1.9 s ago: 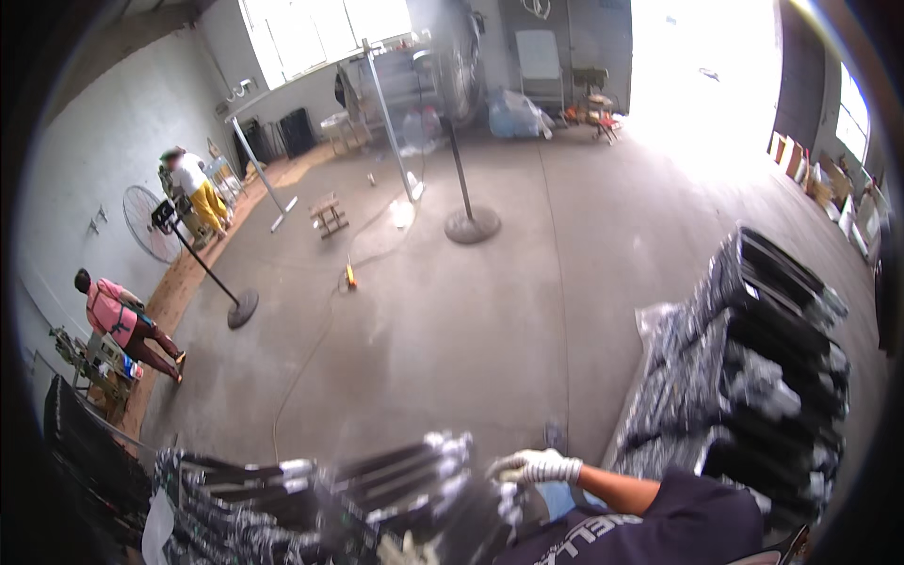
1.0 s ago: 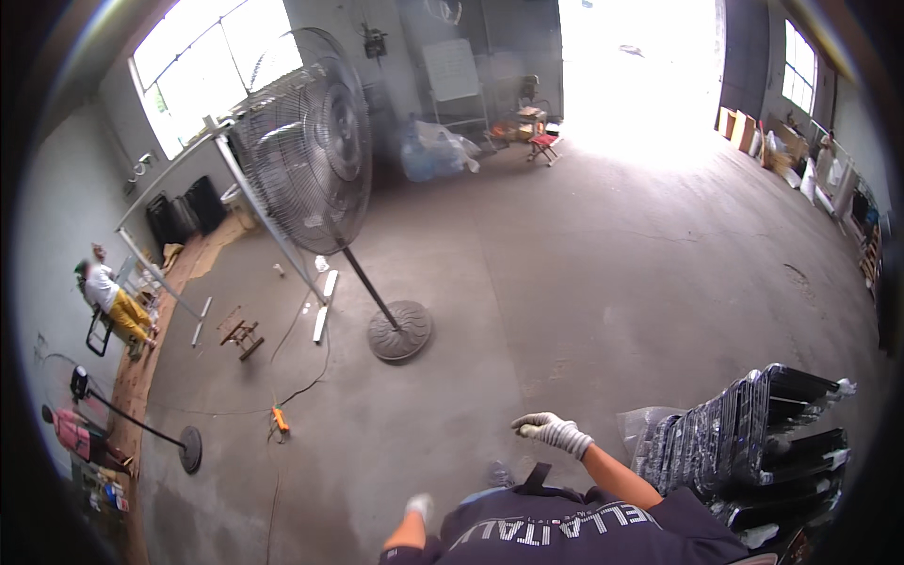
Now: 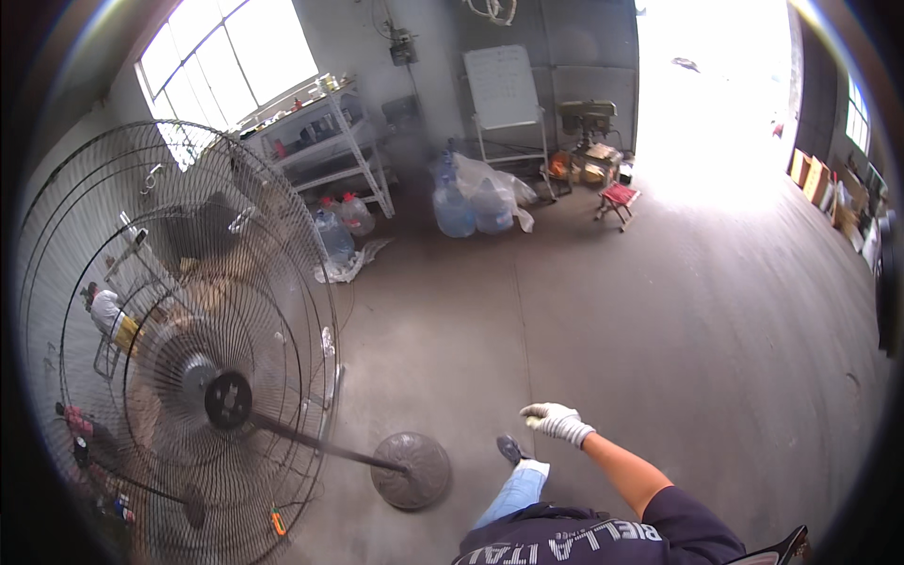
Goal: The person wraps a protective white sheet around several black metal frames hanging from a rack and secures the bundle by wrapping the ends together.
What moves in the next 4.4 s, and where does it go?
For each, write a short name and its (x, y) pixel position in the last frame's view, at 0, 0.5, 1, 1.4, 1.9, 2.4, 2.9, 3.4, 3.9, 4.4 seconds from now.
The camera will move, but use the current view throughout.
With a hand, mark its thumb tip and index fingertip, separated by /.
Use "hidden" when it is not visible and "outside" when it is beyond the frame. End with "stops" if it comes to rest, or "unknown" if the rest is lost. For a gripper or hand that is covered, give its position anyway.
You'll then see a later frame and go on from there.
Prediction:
roll of clear stretch film: (126, 220) (126, 220) (126, 220) (126, 220) (126, 220) (126, 220) (124, 226) (155, 216) (342, 242) (455, 236)
left hand: (444, 542)/(443, 544) (441, 360)/(441, 364) (418, 368)/(425, 376) (392, 325)/(395, 330) (369, 310)/(370, 319) (214, 223)/(200, 229) (134, 224)/(120, 233) (176, 207)/(162, 207) (391, 209)/(394, 213) (448, 214)/(471, 223)
right hand: (529, 423)/(525, 414) (607, 413)/(609, 416) (538, 294)/(540, 295) (380, 259)/(378, 264) (330, 255)/(324, 267) (214, 232)/(199, 237) (126, 231)/(117, 227) (161, 205)/(143, 211) (332, 245)/(352, 237) (448, 231)/(467, 241)

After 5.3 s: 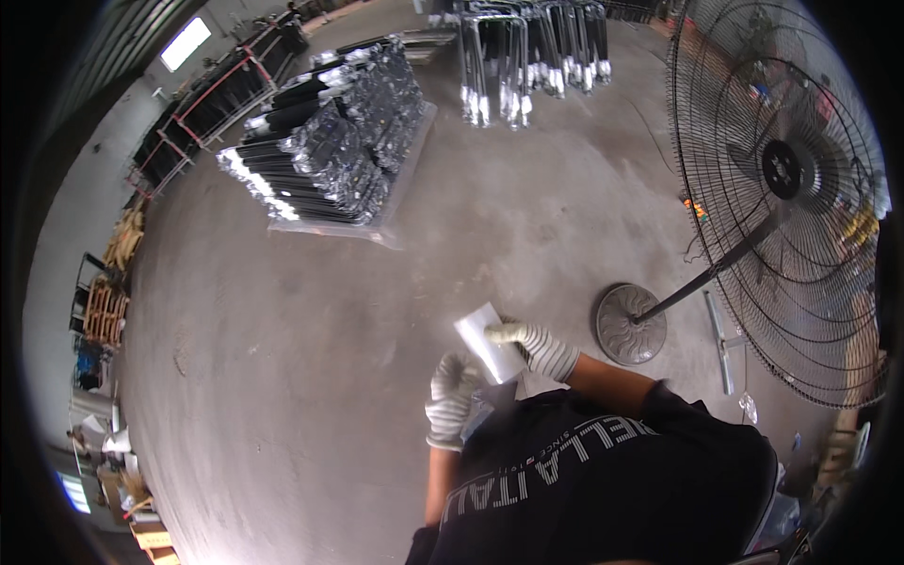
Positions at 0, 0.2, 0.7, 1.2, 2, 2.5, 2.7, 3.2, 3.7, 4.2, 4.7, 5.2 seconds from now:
roll of clear stretch film: (490, 343) (463, 265) (452, 136) (438, 64) (474, 21) (440, 15) (433, 5) outside outside outside outside outside
left hand: (471, 365)/(466, 364) (443, 281)/(444, 284) (435, 143)/(440, 153) (399, 94)/(407, 102) (432, 31)/(433, 34) (429, 20)/(432, 20) (421, 12)/(422, 12) outside outside outside outside outside
right hand: (490, 332)/(476, 328) (471, 247)/(457, 255) (448, 118)/(444, 129) (437, 60)/(436, 70) (477, 18)/(478, 26) (441, 13)/(445, 18) (433, 2)/(434, 7) outside outside outside outside outside

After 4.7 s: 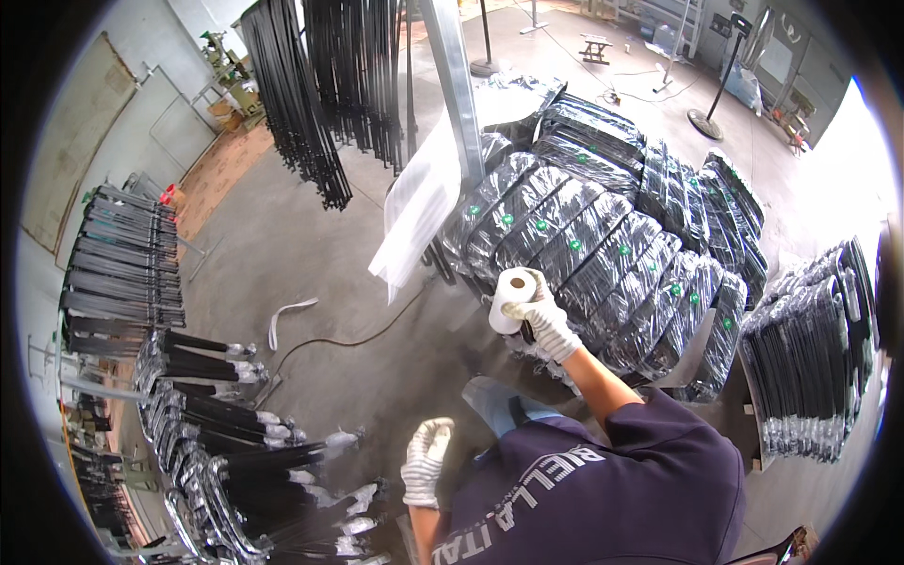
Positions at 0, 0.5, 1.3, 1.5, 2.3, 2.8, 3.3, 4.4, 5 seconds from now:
roll of clear stretch film: (511, 299) (520, 200) (508, 196) stops
white foam sheet: (420, 205) (420, 205) (391, 160) (362, 183) (321, 293) (315, 243) (309, 199) (317, 181) (329, 168)
bunch of black metal frames: (384, 85) (384, 85) (384, 85) (384, 85) (384, 85) (384, 85) (393, 62) (381, 81) (377, 78)
left hand: (446, 428)/(450, 424) (421, 269)/(418, 243) (355, 171)/(359, 158) (308, 198)/(315, 180) (239, 324)/(239, 317) (267, 266)/(272, 260) (270, 188)/(278, 183) (284, 160)/(291, 156) (296, 148)/(309, 135)
right hand: (505, 311)/(516, 273) (508, 215)/(538, 193) (447, 230)/(450, 214) (381, 203)/(392, 203) (342, 280)/(349, 285) (314, 185)/(324, 185) (325, 107)/(331, 101) (320, 111)/(326, 110) (315, 114)/(322, 112)

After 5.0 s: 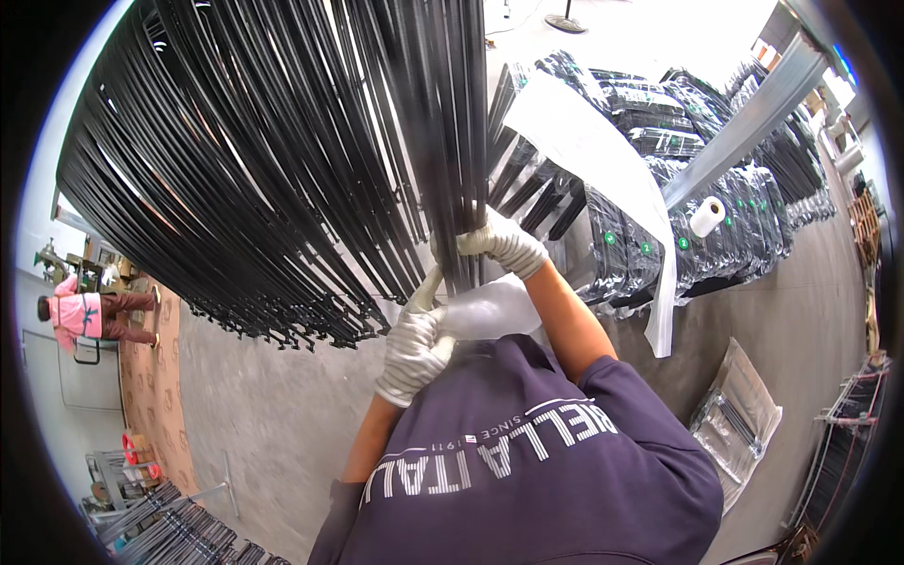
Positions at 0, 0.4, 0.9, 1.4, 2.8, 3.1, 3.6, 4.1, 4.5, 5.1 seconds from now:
white foam sheet: (489, 309) (479, 298) (464, 286) (437, 267) (562, 294) (561, 323) (544, 331) (534, 340) (528, 336) (514, 340)
bunch of black metal frames: (452, 127) (465, 124) (462, 53) (423, 35) (576, 98) (551, 138) (497, 138) (479, 129) (469, 124) (455, 115)
left hand: (451, 328)/(459, 288) (424, 295)/(411, 256) (408, 278)/(405, 256) (389, 256)/(404, 244) (540, 306)/(530, 256) (527, 304)/(527, 271) (517, 290)/(521, 270) (506, 277)/(503, 265) (489, 277)/(490, 260) (468, 280)/(460, 273)
right hand: (449, 246)/(436, 233) (479, 252)/(441, 240) (472, 215)/(406, 209) (452, 156)/(386, 146) (581, 191)/(528, 145) (545, 250)/(528, 221) (554, 274)/(584, 242) (538, 271)/(547, 260) (536, 270)/(537, 260) (522, 268)/(521, 256)

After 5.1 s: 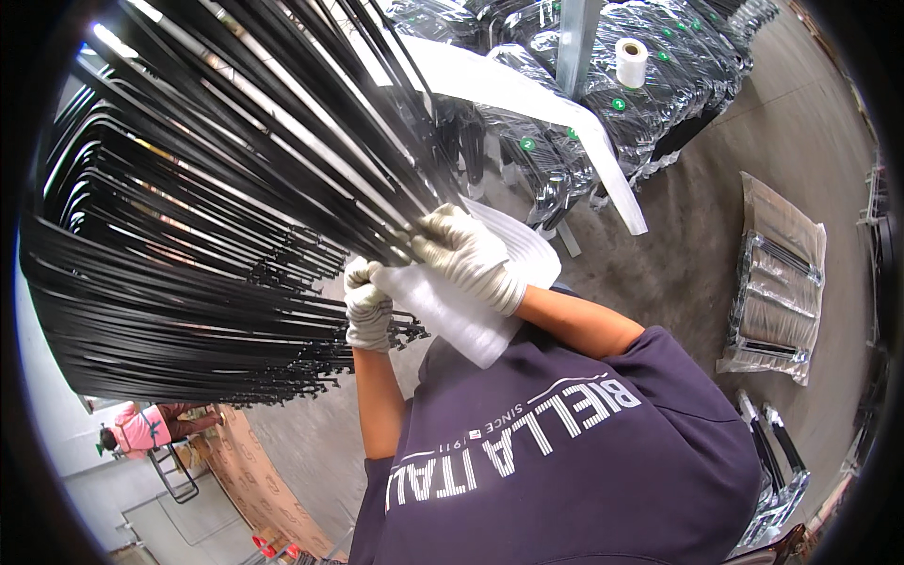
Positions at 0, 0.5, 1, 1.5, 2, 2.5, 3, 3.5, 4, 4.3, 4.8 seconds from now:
white foam sheet: (460, 311) (445, 336) (444, 321) (503, 338) (509, 345) (500, 318) (478, 327) (477, 330) (461, 359) (467, 356) (471, 341)
bunch of black metal frames: (304, 134) (281, 158) (294, 155) (355, 144) (432, 170) (432, 170) (470, 200) (440, 219) (432, 232) (429, 224) (403, 222)
left hand: (382, 281)/(373, 279) (374, 296)/(371, 289) (369, 307)/(367, 295) (443, 336)/(444, 328) (464, 340)/(459, 324) (461, 288)/(457, 279) (472, 286)/(481, 259) (461, 298)/(469, 273) (461, 308)/(476, 285) (467, 305)/(478, 283) (458, 302)/(466, 289)
right hand: (416, 245)/(412, 232) (403, 270)/(402, 243) (434, 250)/(436, 246) (444, 352)/(405, 305) (531, 307)/(527, 295) (523, 278)/(524, 267) (499, 292)/(501, 287) (502, 282)/(505, 279) (491, 327)/(481, 304) (486, 310)/(484, 277) (482, 299)/(483, 293)

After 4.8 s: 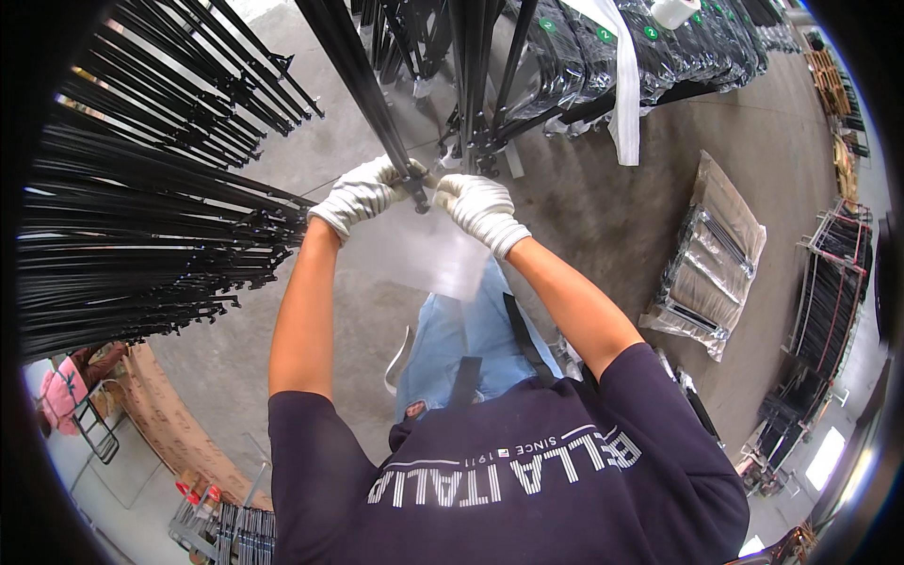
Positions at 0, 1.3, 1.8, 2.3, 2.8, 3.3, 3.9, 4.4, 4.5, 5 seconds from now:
white foam sheet: (420, 250) (406, 259) (412, 262) (419, 265) (431, 245) (422, 232) (427, 211) (460, 201) (456, 199) (433, 191)
bunch of black metal frames: (356, 82) (267, 85) (257, 84) (231, 92) (235, 75) (258, 52) (280, 38) (271, 38) (270, 30) (275, 21)
left hand: (411, 196)/(424, 180) (390, 216)/(404, 189) (394, 193)/(409, 177) (386, 207)/(400, 198) (374, 190)/(393, 178) (382, 182)/(391, 165) (402, 156)/(427, 133) (398, 154)/(416, 144) (391, 148)/(402, 139) (396, 140)/(400, 105)
right hand: (441, 198)/(441, 190) (405, 220)/(404, 201) (416, 209)/(416, 206) (418, 225)/(414, 215) (431, 196)/(425, 181) (414, 192)/(417, 180) (426, 164)/(430, 161) (439, 143)/(441, 146) (434, 141)/(437, 144) (434, 182)/(430, 164)

